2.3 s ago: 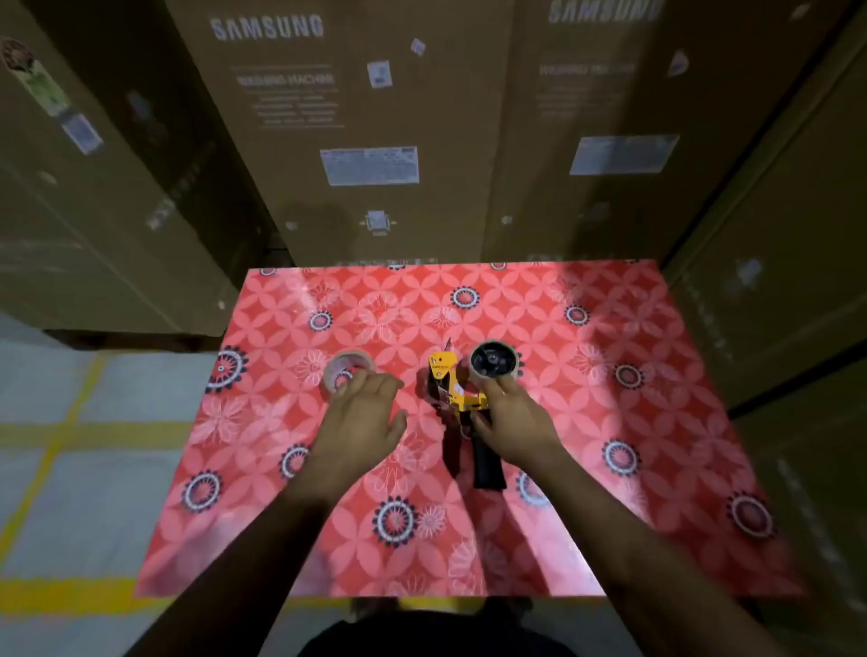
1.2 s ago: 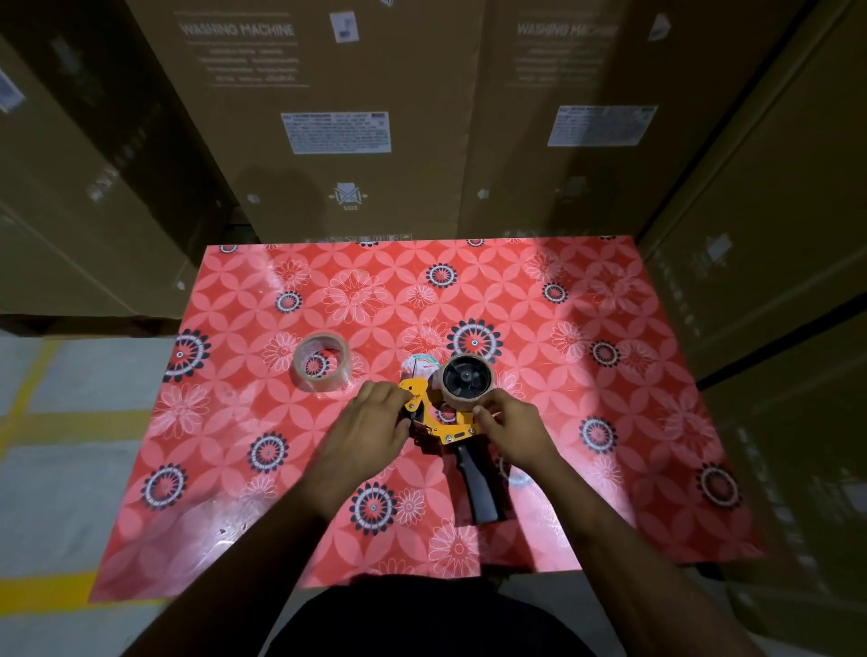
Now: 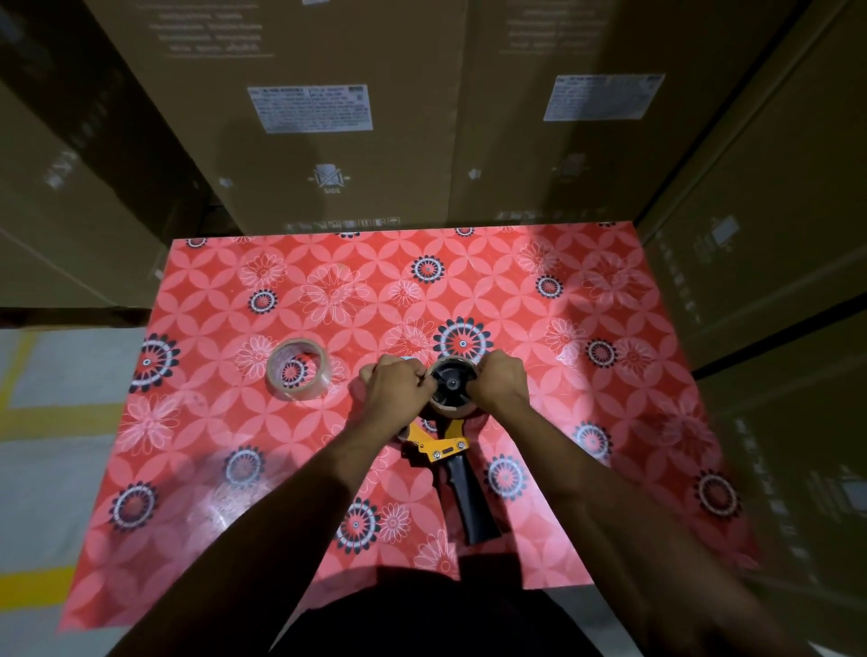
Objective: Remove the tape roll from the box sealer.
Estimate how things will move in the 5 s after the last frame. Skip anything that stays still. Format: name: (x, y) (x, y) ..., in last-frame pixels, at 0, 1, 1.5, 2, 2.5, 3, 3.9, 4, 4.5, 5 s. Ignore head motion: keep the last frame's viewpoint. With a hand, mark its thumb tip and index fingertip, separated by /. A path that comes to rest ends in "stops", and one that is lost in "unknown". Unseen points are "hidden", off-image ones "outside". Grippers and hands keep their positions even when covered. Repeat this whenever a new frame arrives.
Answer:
left hand: (430, 376)/(428, 385) (424, 321)/(428, 379) (436, 324)/(421, 385) (431, 327)/(435, 379) (431, 326)/(438, 378) (433, 333)/(443, 386) (426, 328)/(431, 392) (429, 331)/(442, 400) (431, 333)/(441, 391) (430, 332)/(441, 382)
right hand: (473, 385)/(482, 381) (443, 416)/(463, 366) (441, 415)/(467, 361) (439, 413)/(462, 357) (434, 417)/(466, 356) (444, 416)/(471, 364) (441, 414)/(467, 361) (445, 413)/(463, 358) (448, 411)/(465, 355) (443, 421)/(467, 355)

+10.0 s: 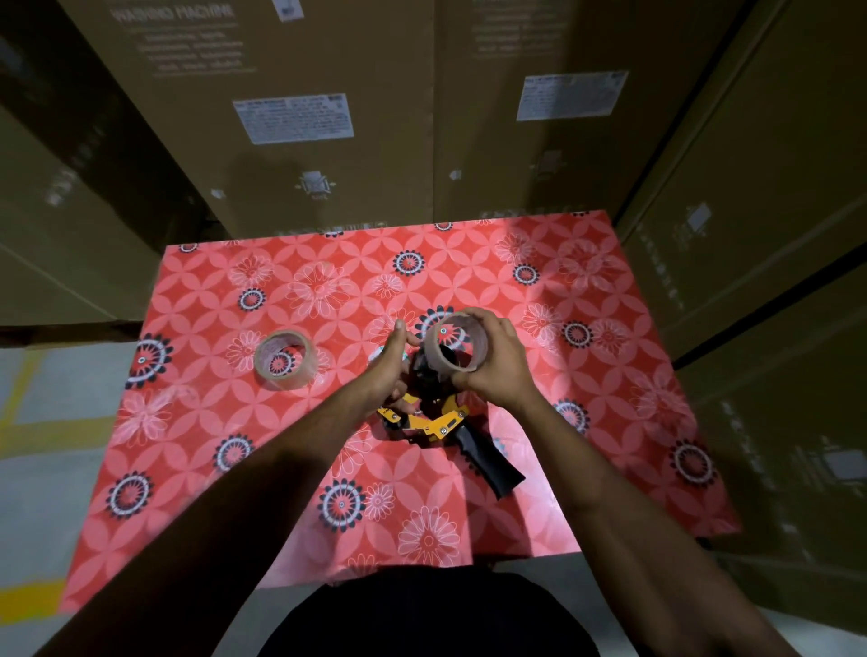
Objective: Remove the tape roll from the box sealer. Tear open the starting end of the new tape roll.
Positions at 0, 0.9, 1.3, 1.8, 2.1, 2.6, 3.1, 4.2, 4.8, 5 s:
yellow and black tape dispenser: (442, 424) (442, 420) (416, 410) (401, 404) (412, 410) stops
thin brownish tape roll: (455, 344) (500, 337) stops
clear tape roll: (284, 360) (284, 360) (284, 360) (280, 358) (284, 361) (320, 401) (318, 401) (325, 410) (336, 414) (332, 413)
left hand: (401, 320)/(420, 344) (411, 410)/(411, 401) (372, 428)/(378, 394) (292, 387)/(297, 359) (283, 376)/(285, 345) (302, 409)/(287, 364) (302, 396)/(301, 382) (307, 407)/(306, 382) (323, 425)/(315, 380) (319, 416)/(309, 380)
right hand: (452, 379)/(464, 315) (434, 424)/(435, 372) (396, 414)/(408, 373) (372, 400)/(380, 376) (353, 404)/(349, 377) (308, 390)/(303, 366) (316, 388)/(303, 375) (329, 393)/(314, 385) (333, 395)/(320, 381) (330, 413)/(321, 386)

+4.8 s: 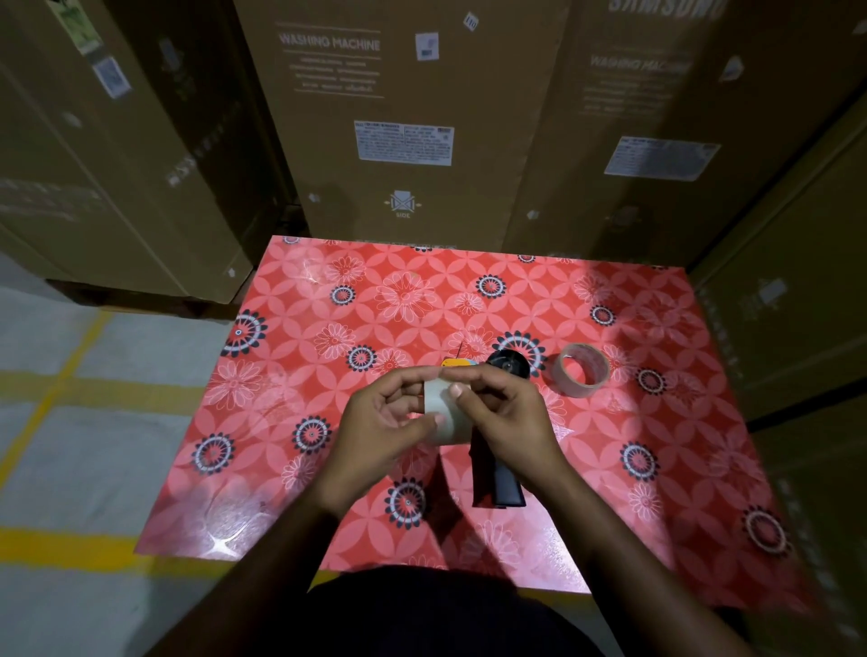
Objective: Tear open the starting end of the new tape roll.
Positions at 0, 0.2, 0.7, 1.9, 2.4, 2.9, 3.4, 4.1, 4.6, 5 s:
clear tape roll: (447, 408) (445, 406) (450, 404) (460, 416) (465, 422) (449, 414) (440, 421) (451, 434) (450, 426) (478, 426)
left hand: (440, 414)/(439, 372) (439, 405)/(436, 370) (444, 415)/(445, 378) (458, 442)/(450, 378) (461, 448)/(459, 386) (435, 407)/(438, 404) (435, 419)/(432, 397) (424, 388)/(426, 392) (391, 366)/(393, 373) (412, 364)/(415, 372)
right hand: (453, 388)/(443, 373) (448, 404)/(443, 378) (461, 392)/(453, 376) (464, 397)/(460, 385) (457, 395)/(465, 399) (448, 429)/(459, 370) (438, 430)/(441, 404) (439, 412)/(447, 424) (464, 429)/(454, 425) (474, 436)/(474, 428)

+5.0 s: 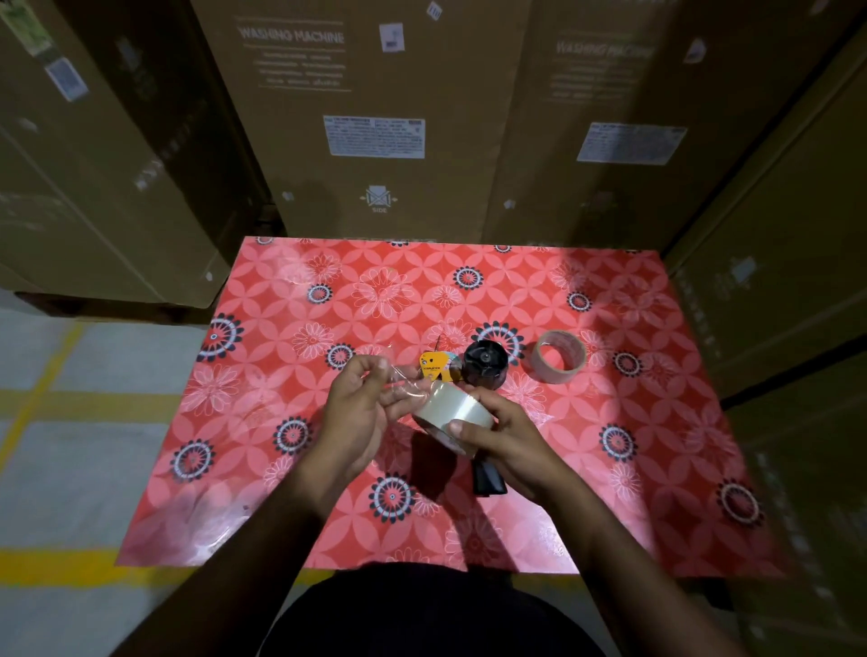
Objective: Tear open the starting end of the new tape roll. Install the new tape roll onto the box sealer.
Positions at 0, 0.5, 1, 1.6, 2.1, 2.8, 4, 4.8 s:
clear tape roll: (454, 417) (500, 380) (492, 355) (487, 350) (487, 348) (486, 352) (484, 362) (484, 362)
left hand: (386, 360)/(389, 367) (370, 398)/(378, 393) (487, 399)/(473, 326) (481, 380)/(470, 324) (488, 376)/(473, 326) (482, 383)/(470, 335) (486, 387)/(472, 330) (435, 409)/(436, 382)
right hand: (449, 428)/(450, 420) (482, 427)/(518, 349) (480, 393)/(503, 327) (475, 382)/(496, 325) (477, 382)/(498, 325) (478, 384)/(499, 331) (476, 388)/(504, 334) (464, 421)/(489, 389)

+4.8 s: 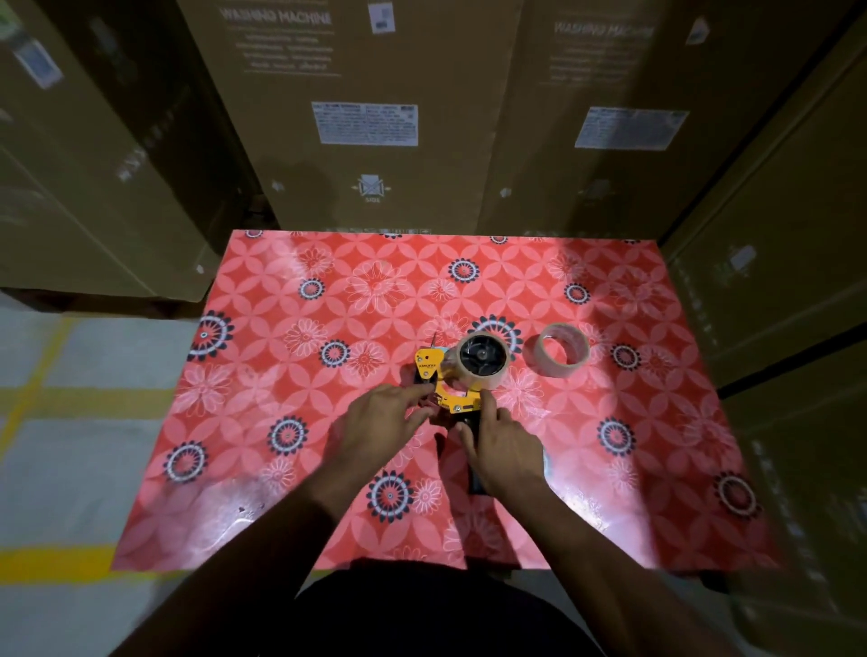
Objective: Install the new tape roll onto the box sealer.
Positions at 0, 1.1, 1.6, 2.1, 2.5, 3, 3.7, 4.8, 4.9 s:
left hand: (432, 408)/(432, 380) (439, 379)/(448, 366) (434, 392)/(436, 392) (413, 441)/(414, 442) (403, 422)/(405, 435) (457, 389)/(465, 364) (453, 396)/(451, 396) (411, 415)/(400, 414) (395, 418)/(384, 417)
right hand: (461, 419)/(486, 386) (457, 416)/(483, 390) (456, 416)/(483, 391) (452, 422)/(479, 395) (472, 407)/(491, 388) (475, 412)/(496, 390) stops

